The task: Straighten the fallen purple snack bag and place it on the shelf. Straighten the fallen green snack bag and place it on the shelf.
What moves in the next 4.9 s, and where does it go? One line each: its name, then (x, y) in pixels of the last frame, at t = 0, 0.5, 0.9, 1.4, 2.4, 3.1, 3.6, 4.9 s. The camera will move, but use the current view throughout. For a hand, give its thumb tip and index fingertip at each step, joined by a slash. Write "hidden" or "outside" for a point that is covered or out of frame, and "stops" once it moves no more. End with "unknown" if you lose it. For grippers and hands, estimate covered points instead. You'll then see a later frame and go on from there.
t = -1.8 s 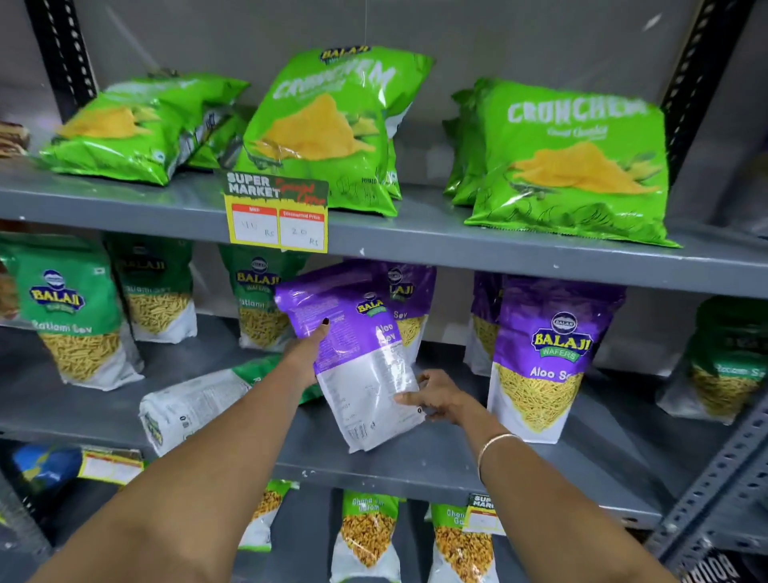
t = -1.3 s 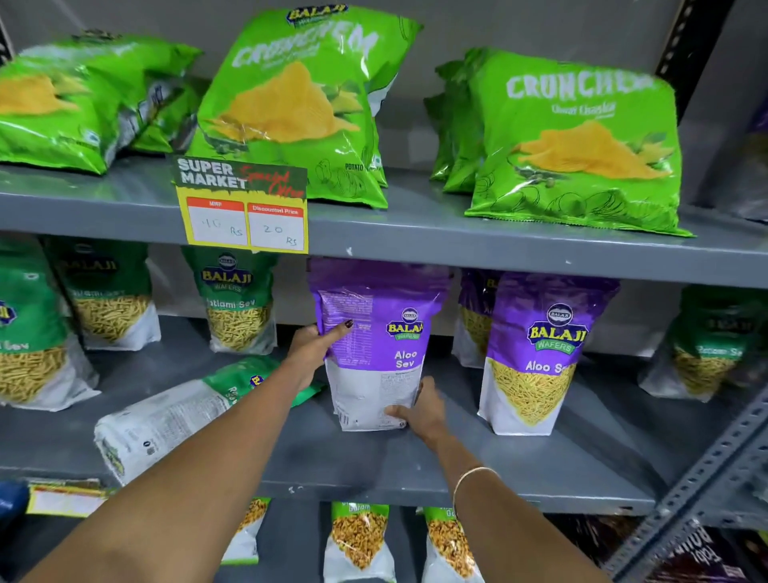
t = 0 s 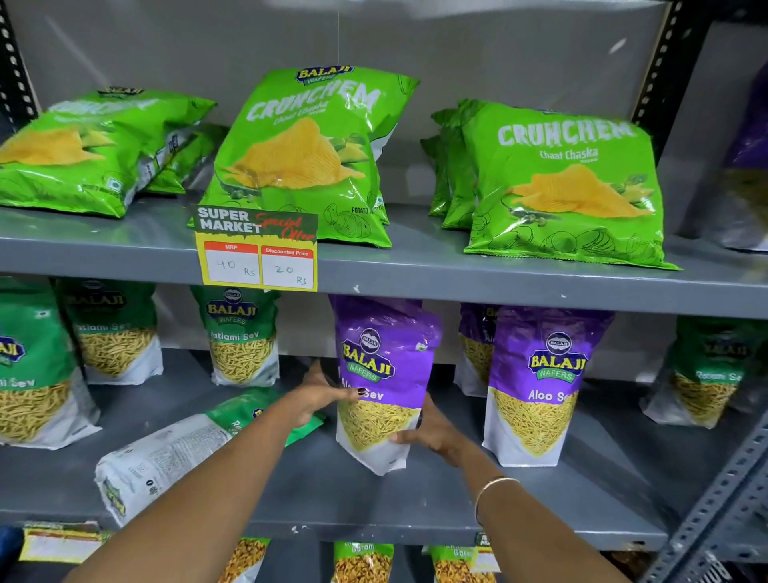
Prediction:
green Balaji Ratlami Sev bag: (192, 452) (192, 452) (192, 452) (175, 462) (175, 365) (204, 372) (211, 377) (211, 365)
left hand: (361, 397)/(325, 365) (363, 397)/(351, 379) (309, 407)/(275, 383) (168, 431)/(178, 433) (179, 416)/(176, 394) (191, 422)/(201, 408) (206, 417)/(202, 376) (18, 439)/(17, 429)
right hand: (392, 445)/(399, 400) (397, 430)/(398, 401) (388, 453)/(416, 466) (242, 446)/(240, 464) (226, 423)/(259, 399) (174, 451)/(231, 420) (189, 449)/(247, 406) (56, 445)/(86, 451)

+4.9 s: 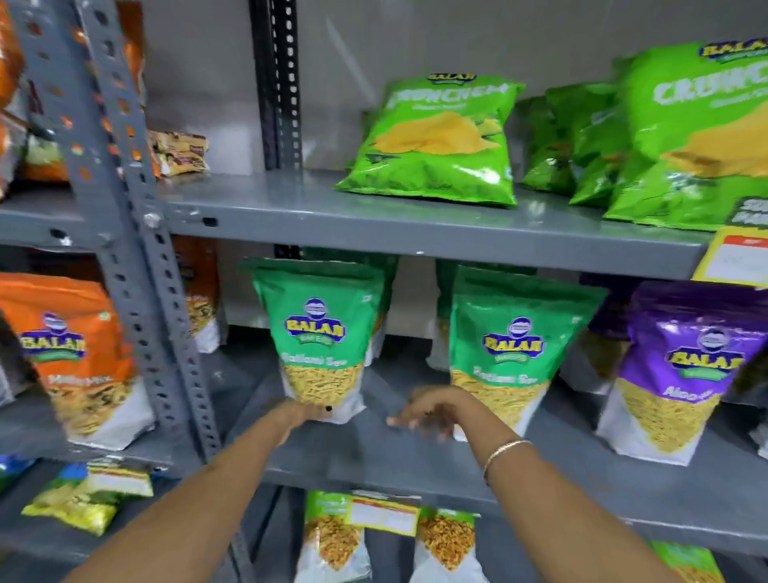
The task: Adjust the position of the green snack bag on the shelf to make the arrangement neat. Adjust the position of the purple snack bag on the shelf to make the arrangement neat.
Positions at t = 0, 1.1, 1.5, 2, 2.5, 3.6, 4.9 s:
purple Balaji Aloo Sev bag: (678, 374) (678, 374) (678, 374) (678, 374) (678, 374) (678, 374) (724, 411)
green Balaji Ratlami Sev bag: (510, 351) (510, 351) (510, 351) (510, 351) (516, 369) (509, 401) (509, 401)
green Balaji Ratlami Sev bag: (319, 339) (312, 376) (305, 377) stops
left hand: (331, 412)/(308, 402) (292, 437)/(274, 417) (295, 463)/(267, 476) (478, 413)/(437, 384) (488, 430)/(459, 413) (510, 503)/(483, 522) (714, 479)/(644, 452)
right hand: (389, 422)/(404, 429) (325, 432)/(355, 406) (373, 438)/(414, 416) (519, 424)/(557, 400) (517, 441)/(521, 407) (590, 457)/(615, 442) (738, 494)/(721, 446)

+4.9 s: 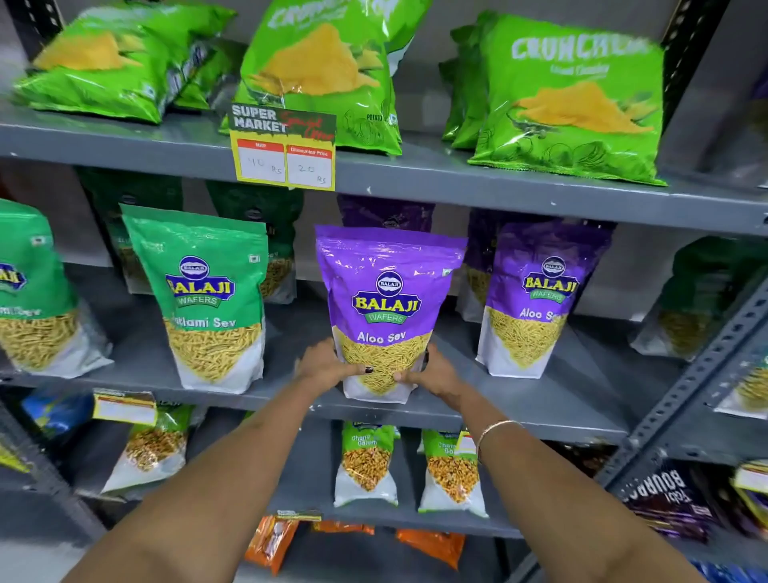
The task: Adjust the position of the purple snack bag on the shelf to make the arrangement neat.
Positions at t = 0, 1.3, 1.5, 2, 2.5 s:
purple Balaji Aloo Sev bag: (538, 298) (523, 304) (524, 303) (545, 331) (547, 337)
left hand: (371, 366)/(344, 352) (513, 343)/(495, 329) (527, 346)/(496, 331) (545, 379)/(507, 359) (534, 382)/(489, 355)
right hand: (394, 378)/(413, 347) (539, 347)/(544, 330) (537, 357)/(529, 337) (558, 394)/(558, 364) (554, 396)/(558, 368)

